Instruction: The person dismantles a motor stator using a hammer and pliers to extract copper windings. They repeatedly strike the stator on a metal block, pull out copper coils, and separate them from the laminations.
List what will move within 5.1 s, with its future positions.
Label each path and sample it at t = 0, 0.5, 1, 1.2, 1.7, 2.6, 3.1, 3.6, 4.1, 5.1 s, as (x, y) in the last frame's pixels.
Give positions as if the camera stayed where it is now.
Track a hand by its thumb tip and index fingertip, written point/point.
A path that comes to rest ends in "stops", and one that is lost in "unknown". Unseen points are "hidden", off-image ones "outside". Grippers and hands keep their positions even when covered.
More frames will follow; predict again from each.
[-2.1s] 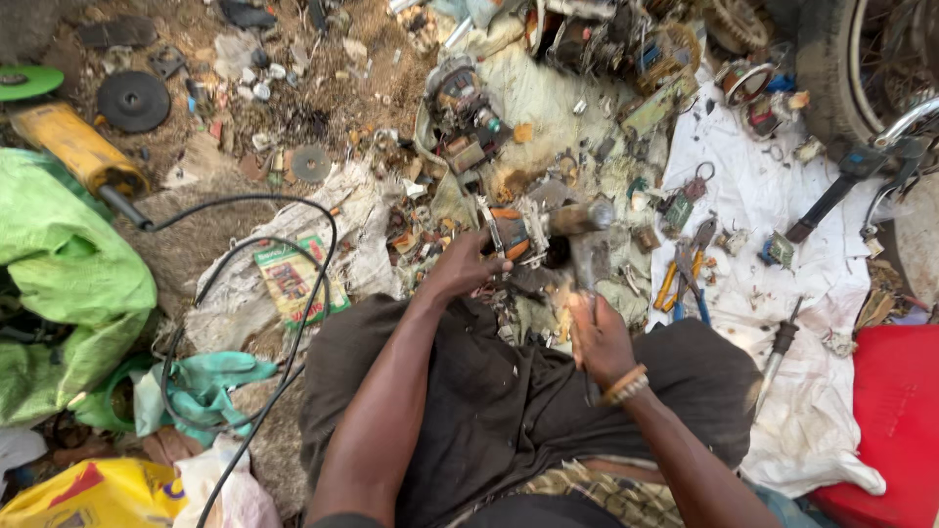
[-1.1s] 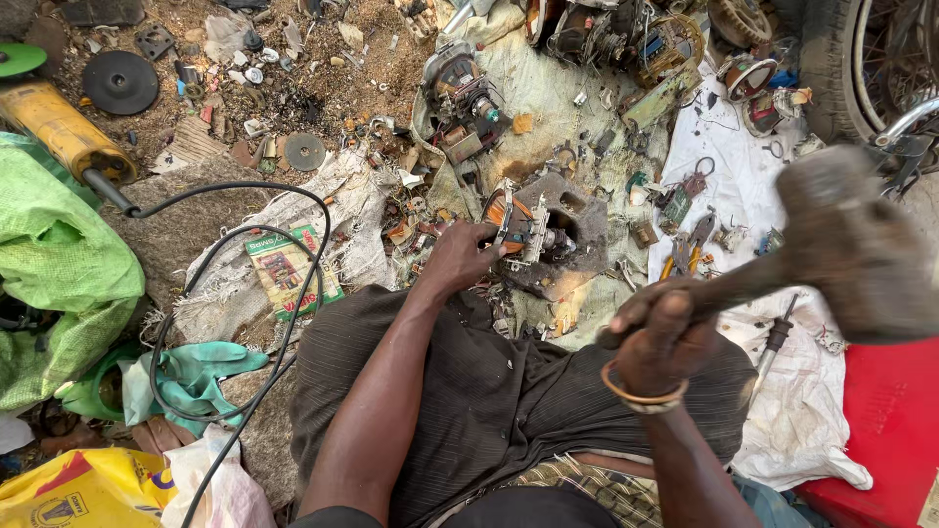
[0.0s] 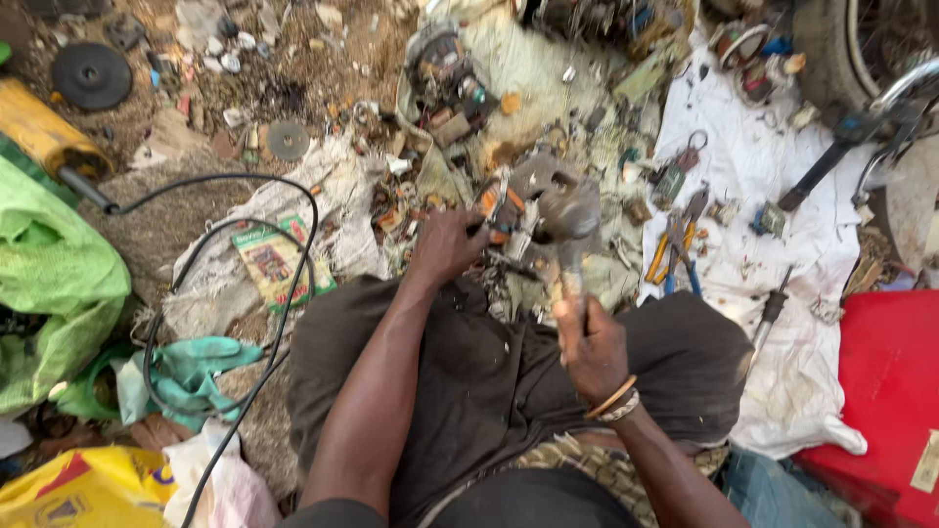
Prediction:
metal-handled hammer: (569, 276) (553, 365) (536, 360) (536, 360) (535, 274) (507, 344) (501, 363) stops
stator with copper windings: (503, 214) (462, 211) (451, 208) (444, 206) (448, 206) (451, 217) (435, 197) (456, 202) (525, 235) (523, 238)
left hand: (487, 239)/(482, 233) (452, 211)/(442, 212) (450, 219)/(443, 220) (462, 219)/(450, 223) (459, 229)/(459, 231) (449, 216)/(444, 222) (395, 188)/(417, 192) (417, 187)/(439, 186) (500, 221)/(486, 212) (503, 241)/(492, 225)
right hand: (565, 317)/(564, 328) (553, 364)/(543, 387) (562, 247)/(540, 219) (542, 236)/(532, 224) (574, 215)/(601, 196) (538, 359)/(533, 347) (539, 317)/(540, 307) (501, 246)/(510, 229) (529, 263)/(569, 242) (538, 243)/(536, 238)

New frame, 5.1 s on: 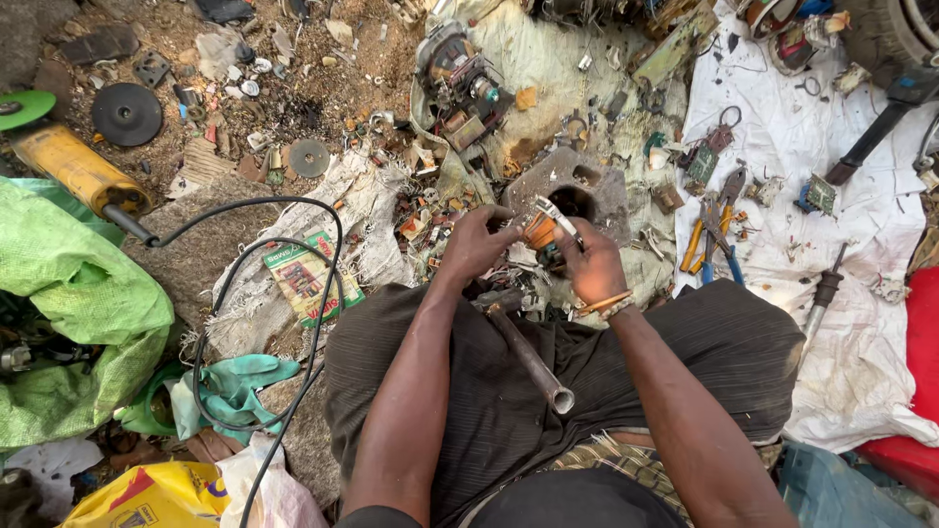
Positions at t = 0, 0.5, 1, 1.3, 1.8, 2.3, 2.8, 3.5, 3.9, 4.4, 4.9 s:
stator with copper windings: (540, 230) (567, 228) (570, 227) (566, 229) (571, 230) (577, 237) (583, 240) (578, 233) (581, 242) (584, 237) (572, 221)
blue-handled snips: (716, 246) (719, 249) (722, 251) (759, 245) (600, 338) (609, 334) (610, 324) (605, 325) (597, 307) (592, 298) (676, 300)
left hand: (519, 235)/(508, 220) (542, 259)/(526, 217) (538, 256)/(525, 214) (536, 258)/(521, 216) (535, 264)/(533, 219) (538, 267)/(536, 219) (538, 266)/(540, 219) (530, 254)/(530, 212) (527, 256)/(536, 215) (530, 253)/(535, 213) (544, 264)/(532, 225)
right hand: (555, 234)/(554, 229) (681, 224)/(705, 206) (729, 292)/(754, 262) (781, 279)/(803, 242) (632, 356)/(574, 355) (634, 345)/(571, 348) (631, 332)/(572, 337) (626, 336)/(556, 336) (613, 311)/(547, 316) (597, 322)/(560, 313) (653, 331)/(679, 288)

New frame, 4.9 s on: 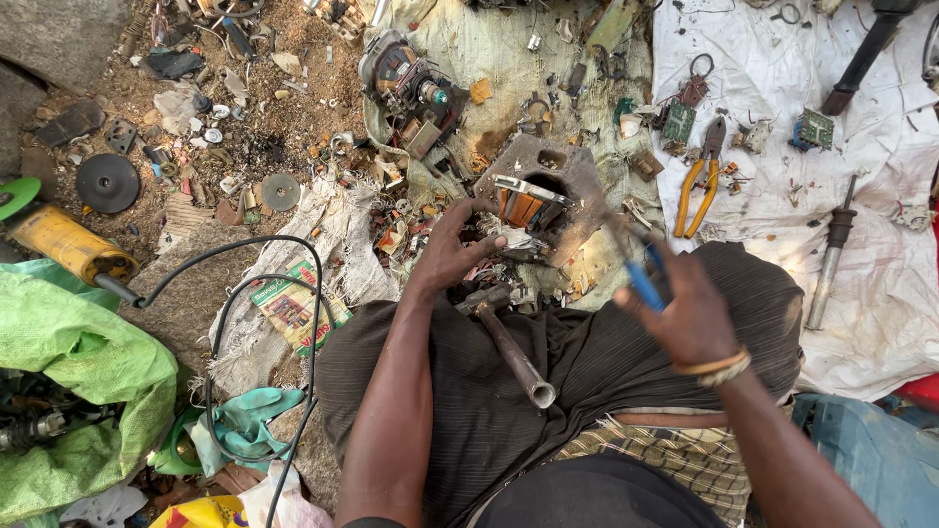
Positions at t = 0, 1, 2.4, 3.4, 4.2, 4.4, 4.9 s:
blue-handled snips: (634, 264) (632, 206) stops
small wire scrap: hidden hidden hidden (461, 229) (401, 410) (406, 409) (360, 462)
left hand: (506, 252)/(491, 215) (487, 240)/(475, 199) (486, 214)/(486, 213) (468, 226)/(464, 212) (394, 437)/(377, 423) (398, 429)/(386, 422) (345, 477)/(338, 476)
right hand: (622, 299)/(647, 250) (530, 185)/(544, 181) (502, 249)/(504, 232) (547, 278)/(541, 266) (426, 402)/(412, 388) (425, 405)/(413, 391) (441, 430)/(411, 369)

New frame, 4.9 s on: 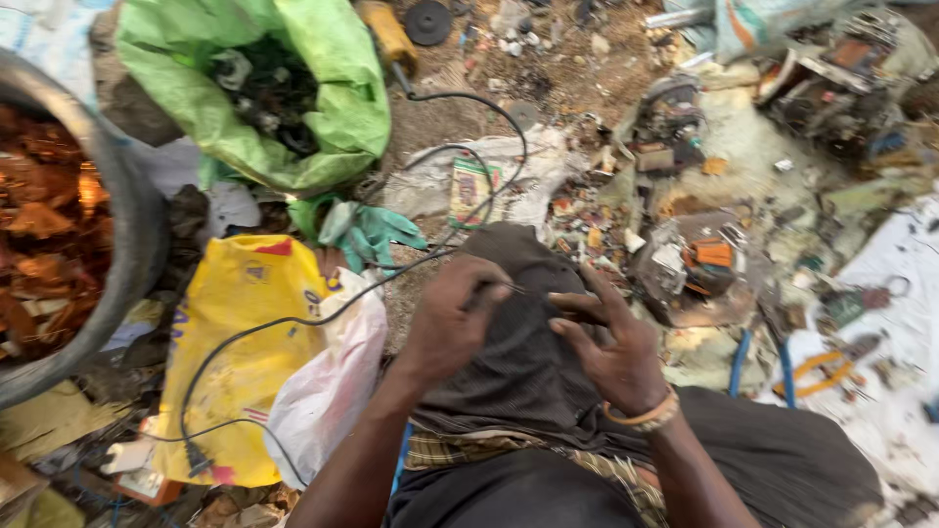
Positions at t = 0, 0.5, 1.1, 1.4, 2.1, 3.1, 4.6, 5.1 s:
stator with copper windings: (709, 257) (709, 257) (709, 257) (709, 257) (704, 245) (689, 258) (708, 266) (700, 262)
blue-handled snips: (764, 346) (764, 346) (764, 346) (750, 322) (783, 332) (689, 344) (711, 358) (723, 347)
left hand: (495, 288)/(492, 282) (465, 382)/(466, 359) (644, 260)/(639, 248) (646, 239)/(640, 206) (645, 252)/(654, 228) (634, 261)/(646, 241) (655, 265)/(681, 255) (661, 271)/(663, 256)
right hand: (561, 328)/(588, 267) (586, 367)/(582, 351) (734, 349)/(742, 344) (720, 346)/(787, 331) (795, 342)/(809, 352) (684, 347)/(679, 332) (702, 343)/(700, 350) (710, 340)/(706, 328)

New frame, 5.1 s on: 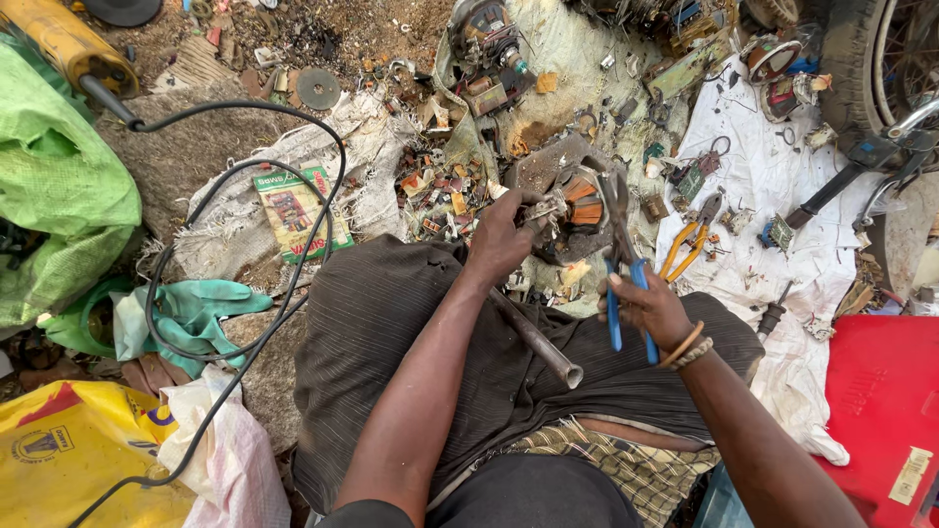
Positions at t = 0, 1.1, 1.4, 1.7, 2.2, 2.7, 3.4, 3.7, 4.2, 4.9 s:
stator with copper windings: (578, 202) (586, 194) (581, 201) (568, 189) (582, 192) (608, 195) (608, 195) (608, 195) (608, 195) (563, 188)
blue-handled snips: (624, 271) (615, 311) (613, 220) (588, 163) (599, 158) (612, 324) (592, 332) (583, 327) (689, 278) (665, 267)
whitish plastic terminal fragment: hidden (540, 229) (530, 232) (505, 230) (509, 297) (509, 294) (508, 303) (511, 308) (521, 232) hidden
left hand: (545, 228)/(541, 210) (504, 261)/(515, 222) (531, 246)/(508, 228) (501, 258)/(500, 258) (512, 310)/(494, 298) (512, 311)/(507, 277) (522, 308)/(516, 312) (523, 310)/(522, 311) (541, 255)/(499, 204) (533, 213)/(520, 185)
right hand: (614, 280)/(605, 264) (593, 319)/(592, 302) (583, 243)/(616, 190) (560, 192)/(601, 144) (564, 192)/(602, 150) (603, 355)/(590, 308) (578, 361)/(564, 311) (574, 357)/(564, 310) (670, 290)/(645, 267) (658, 255)/(641, 250)

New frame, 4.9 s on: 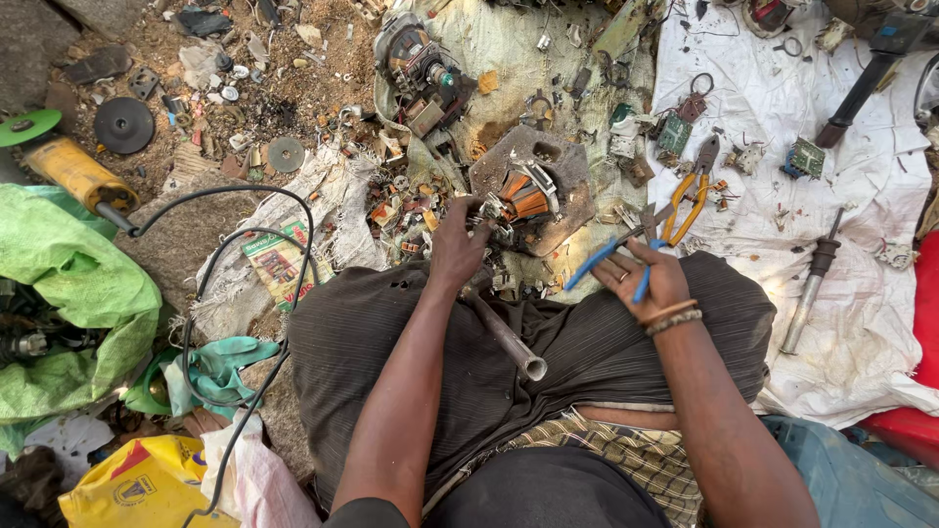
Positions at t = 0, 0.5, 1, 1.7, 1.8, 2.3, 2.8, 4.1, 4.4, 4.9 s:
stator with copper windings: (524, 195) (521, 199) (529, 193) (532, 185) (532, 185) (532, 185) (532, 185) (532, 185) (531, 174) (520, 194)
small white plastic piece: hidden (470, 242) (467, 265) (462, 352) (472, 350) (409, 414) (440, 335) hidden hidden hidden
left hand: (495, 227)/(480, 203) (477, 238)/(471, 227) (478, 271)/(463, 249) (483, 362)/(480, 342) (498, 366)/(490, 347) (426, 418)/(406, 402) (457, 343)/(432, 309) (454, 191)/(440, 177) (505, 208)/(495, 174) (510, 217)/(495, 177)
right hand: (633, 238)/(623, 235) (527, 202)/(548, 190) (531, 206)/(557, 212) (491, 347)/(474, 315) (507, 354)/(499, 342) (644, 408)/(646, 422) (559, 305)/(554, 275) (542, 350)/(542, 319) (531, 368)/(530, 337) (531, 212)/(544, 208)

